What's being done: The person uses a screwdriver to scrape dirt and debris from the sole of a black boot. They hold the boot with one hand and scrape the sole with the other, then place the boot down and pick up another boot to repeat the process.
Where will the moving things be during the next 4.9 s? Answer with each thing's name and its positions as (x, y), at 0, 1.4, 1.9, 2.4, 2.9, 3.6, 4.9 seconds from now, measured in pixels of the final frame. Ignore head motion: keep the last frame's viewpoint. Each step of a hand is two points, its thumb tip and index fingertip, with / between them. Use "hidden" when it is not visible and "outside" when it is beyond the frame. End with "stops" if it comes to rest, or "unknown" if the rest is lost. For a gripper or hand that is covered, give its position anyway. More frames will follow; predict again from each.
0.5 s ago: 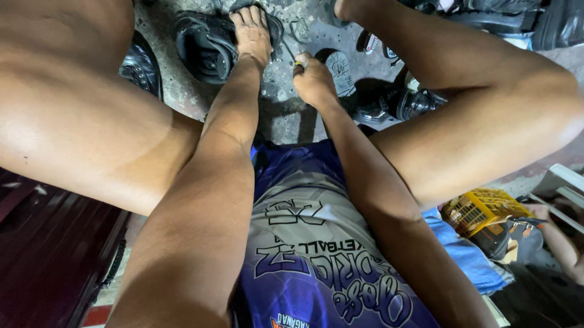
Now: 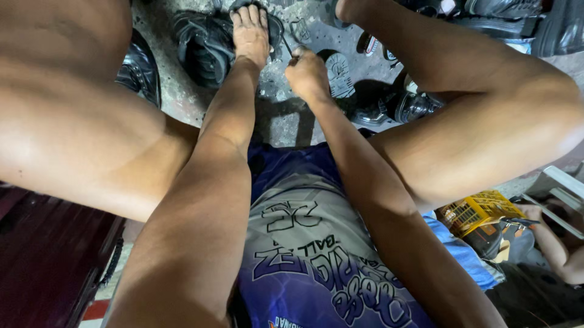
yellow and black screwdriver: (292, 56) (293, 60) (290, 58) (311, 47) (301, 49) (302, 36) (305, 58)
right hand: (288, 60)/(289, 46) (292, 82)/(291, 53) (282, 81)/(287, 74) (308, 41)/(300, 33) (299, 63)/(299, 43) (303, 50)/(305, 30) (299, 63)/(300, 44)

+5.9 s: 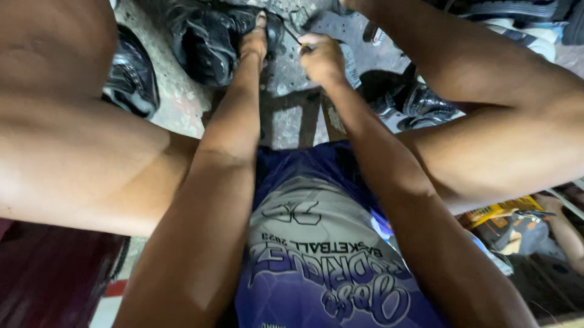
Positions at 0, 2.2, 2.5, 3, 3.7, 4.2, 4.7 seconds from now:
yellow and black screwdriver: (301, 45) (294, 37) (296, 56) (299, 55) (302, 55) (301, 51) (298, 40)
left hand: outside/(261, 28) (271, 3)/(251, 37) (268, 5)/(257, 43) (266, 5)/(264, 23) (265, 17)/(268, 32) (266, 8)/(262, 26) (273, 1)/(264, 33)
right hand: (288, 42)/(290, 20) (292, 53)/(296, 31) (286, 47)/(281, 26) unknown

